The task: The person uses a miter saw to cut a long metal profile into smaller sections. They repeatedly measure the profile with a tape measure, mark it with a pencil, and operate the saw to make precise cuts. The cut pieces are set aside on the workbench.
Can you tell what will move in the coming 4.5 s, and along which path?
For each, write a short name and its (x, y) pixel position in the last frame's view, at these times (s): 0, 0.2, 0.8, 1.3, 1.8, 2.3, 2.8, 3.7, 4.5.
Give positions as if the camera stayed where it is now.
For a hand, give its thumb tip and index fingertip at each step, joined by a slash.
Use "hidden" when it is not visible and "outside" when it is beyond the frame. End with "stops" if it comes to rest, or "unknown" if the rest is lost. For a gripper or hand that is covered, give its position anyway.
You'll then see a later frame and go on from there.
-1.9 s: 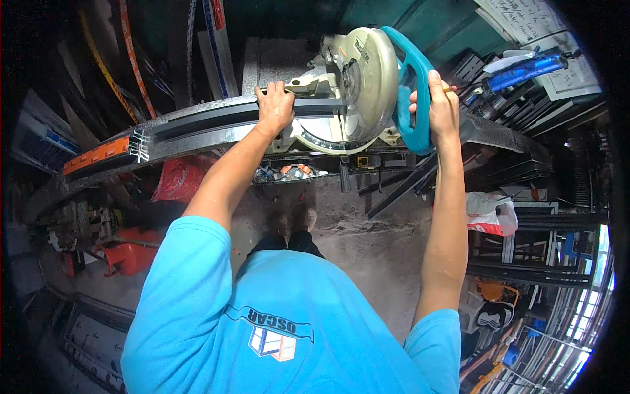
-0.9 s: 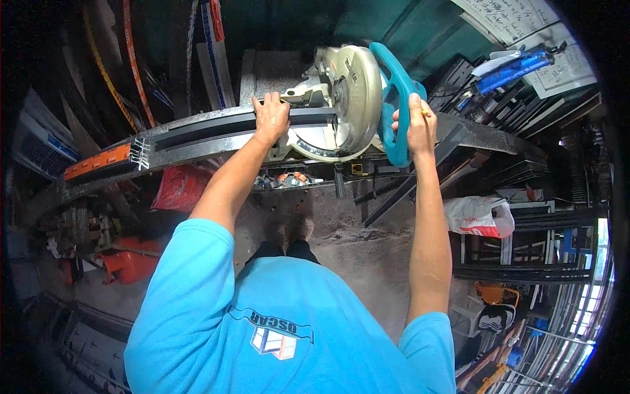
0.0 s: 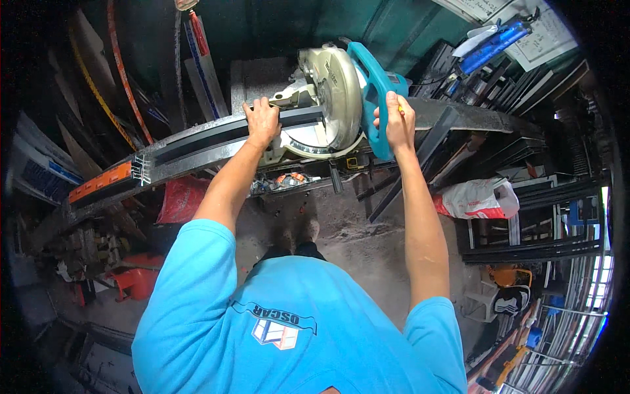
miter saw head with teal handle: (352, 98) (352, 97) (351, 101) (357, 60) (358, 57) (359, 50) stops
dark metal profile: (236, 130) (237, 130) (238, 129) (227, 136) (135, 94) (217, 152) (253, 149) (271, 138) (270, 145)
yellow and black tape measure: (352, 163) (352, 163) (352, 163) (352, 163) (352, 163) (352, 163) (352, 163) (344, 170) (373, 127)
yellow pencil: (402, 111) (399, 111) (395, 118) (393, 16) (402, 14) (384, 162) (364, 167) (356, 162) (378, 123)
left hand: (277, 126)/(274, 114) (277, 125)/(273, 114) (278, 125)/(274, 115) (255, 134)/(252, 118) (135, 86)/(129, 83) (164, 132)/(165, 134) (199, 138)/(201, 145) (276, 163)/(272, 158) (182, 147)/(175, 145)
right hand: (392, 90)/(381, 104) (390, 93)/(380, 105) (387, 100)/(377, 109) (377, 13)/(384, 33) (387, 2)/(401, 5) (381, 152)/(381, 148) (357, 174)/(355, 155) (344, 185)/(334, 150) (372, 141)/(364, 118)

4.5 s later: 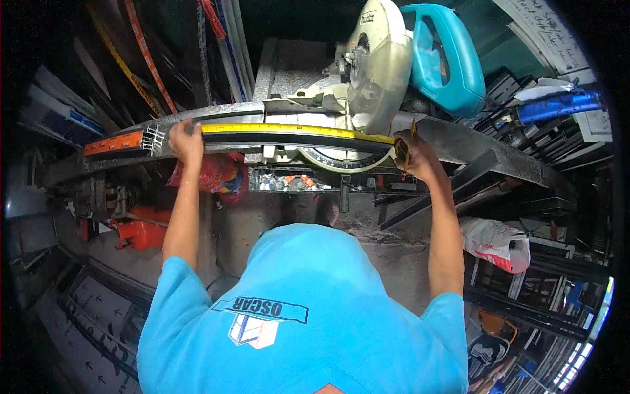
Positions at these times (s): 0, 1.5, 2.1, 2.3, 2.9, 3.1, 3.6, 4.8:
dark metal profile: (287, 139) (265, 139) stops
yellow and black tape measure: (402, 150) (388, 177) (374, 185) stops
yellow pencil: (409, 146) (396, 181) (398, 181) (407, 171) (382, 158) (382, 161) (384, 163) (370, 149)
left hand: (195, 125)/(188, 121) (327, 130)/(320, 129) (322, 124)/(315, 123) (320, 127)/(313, 125) (296, 130)/(284, 130) (300, 128)/(291, 125) (306, 130)/(294, 127) (311, 130)/(303, 127)
right hand: (397, 164)/(395, 135) (382, 167)/(394, 171) (385, 172)/(403, 172) (397, 166)/(408, 155) (377, 154)/(381, 142) (386, 153)/(383, 140) (386, 150)/(387, 142) (366, 135)/(367, 127)

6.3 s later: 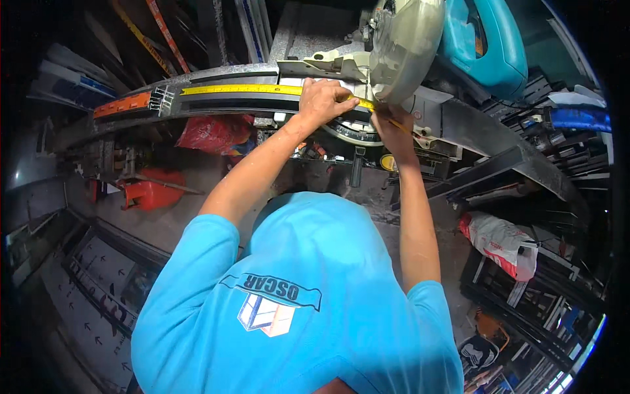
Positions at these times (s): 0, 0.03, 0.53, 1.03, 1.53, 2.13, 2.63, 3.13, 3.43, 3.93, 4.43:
yellow and black tape measure: (389, 163) (389, 163) (389, 163) (389, 163) (389, 163) (389, 163) (380, 158) (400, 198) (377, 227) (381, 238) (385, 215)
yellow pencil: (399, 125) (399, 125) (396, 124) (396, 125) (394, 124) (415, 171) (389, 157) (412, 200) (381, 227) (382, 238) (386, 222)
left hand: (357, 102)/(347, 97) (358, 102)/(347, 97) (357, 103)/(346, 97) (357, 103)/(347, 97) (356, 103)/(346, 98) (354, 104)/(345, 99) (352, 102)/(342, 99) (349, 122)/(342, 116) (324, 150)/(318, 143) (337, 165)/(334, 157) (350, 184)/(352, 179)
right hand: (375, 111)/(378, 108) (375, 110)/(378, 106) (371, 113)/(376, 112) (372, 114)/(376, 111) (370, 114)/(375, 112) (411, 146)/(422, 141) (373, 149)/(407, 143) (397, 200)/(405, 180) (371, 222)/(376, 214) (371, 235)/(380, 224) (376, 218)/(387, 202)

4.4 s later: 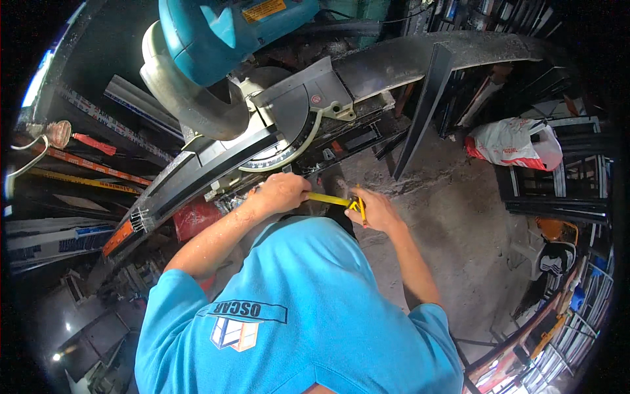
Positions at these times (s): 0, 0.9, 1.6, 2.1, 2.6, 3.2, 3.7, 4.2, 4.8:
miter saw head with teal handle: (203, 63) (203, 63) (203, 63) (203, 63) (203, 63) (203, 63) (203, 63) (237, 54) (261, 77)
dark metal profile: (209, 170) (206, 174) (212, 154) (208, 138) (226, 104) (201, 140) (205, 145) (212, 148) (206, 154)
yellow and black tape measure: (355, 205) (333, 150) (327, 154) stops
yellow pencil: (362, 210) (330, 170) (351, 216) (328, 195) (395, 251) hidden hidden hidden (295, 40)
left hand: (304, 200)/(306, 193) (249, 168)/(245, 149) (239, 142)/(236, 127) (226, 124)/(220, 107) (226, 120)/(207, 93) (226, 128)/(217, 115) (240, 129)/(235, 114) (244, 134)/(239, 119) (244, 133)/(239, 120)
right hand: (348, 213)/(354, 191) (326, 166)/(324, 154) (344, 205)/(352, 199) (329, 196)/(331, 192) (387, 239)/(375, 236) outside outside outside (243, 47)/(269, 31)

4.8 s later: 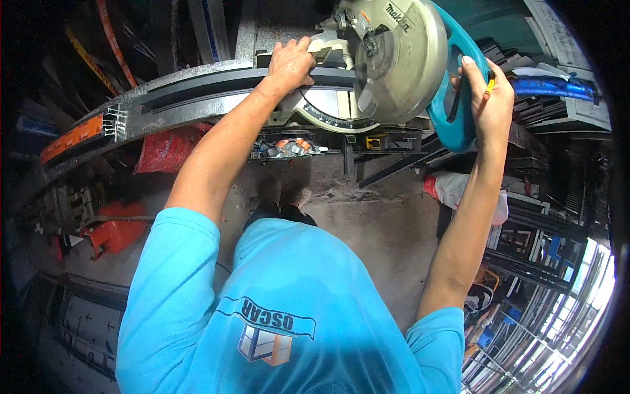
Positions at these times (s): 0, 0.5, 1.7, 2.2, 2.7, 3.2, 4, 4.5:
miter saw head with teal handle: (425, 67) (422, 68) (433, 62) (421, 68) (421, 69) (416, 71) (408, 71) (399, 71)
dark metal profile: (251, 79) (252, 77) (254, 77) (253, 78) (253, 78) (252, 78) (243, 77) (236, 75)
yellow pencil: (489, 87) (485, 92) (525, 80) (506, 105) (504, 107) (494, 108) (453, 104) (432, 104)
left hand: (309, 82)/(311, 68) (310, 82)/(311, 68) (307, 75)/(306, 63) (308, 69)/(307, 63) (308, 74)/(307, 64) (303, 77)/(303, 66) (293, 76)/(296, 58) (289, 75)/(291, 59)
right hand: (463, 55)/(465, 56) (461, 60)/(464, 60) (499, 45)/(466, 61) (487, 67)/(455, 78) (487, 69)/(455, 78) (485, 70)/(448, 87) (462, 74)/(432, 90) (445, 79)/(420, 95)

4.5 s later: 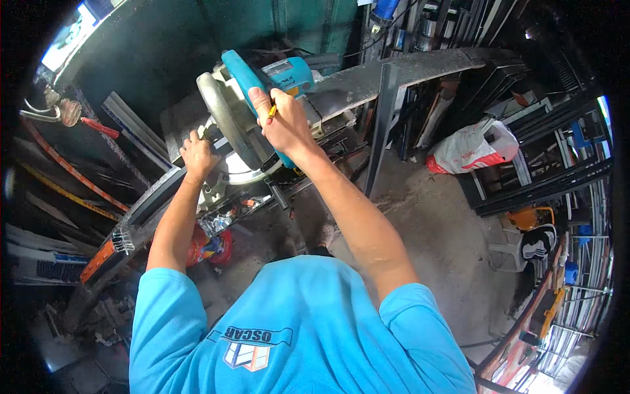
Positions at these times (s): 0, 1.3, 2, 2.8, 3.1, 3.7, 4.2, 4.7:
miter saw head with teal handle: (240, 110) (240, 115) (242, 115) (246, 118) (244, 117) (250, 114) (250, 100) (251, 102)
dark metal profile: (177, 179) (177, 178) (176, 178) (176, 177) (175, 182) (166, 200) (157, 229) (102, 261)
yellow pencil: (272, 113) (278, 127) (279, 129) (283, 140) (283, 139) (299, 132) (318, 115) (322, 119)
left hand: (213, 158)/(208, 146) (216, 158)/(208, 146) (215, 158)/(208, 146) (216, 157)/(209, 144) (212, 160)/(207, 145) (199, 183)/(192, 168) (186, 212)/(176, 184) (117, 242)/(114, 231)
right hand: (252, 89)/(264, 114) (258, 102)/(269, 124) (258, 105)/(272, 124) (259, 124)/(275, 130) (257, 128)/(274, 131) (268, 121)/(279, 121) (285, 107)/(289, 109) (290, 105)/(293, 107)

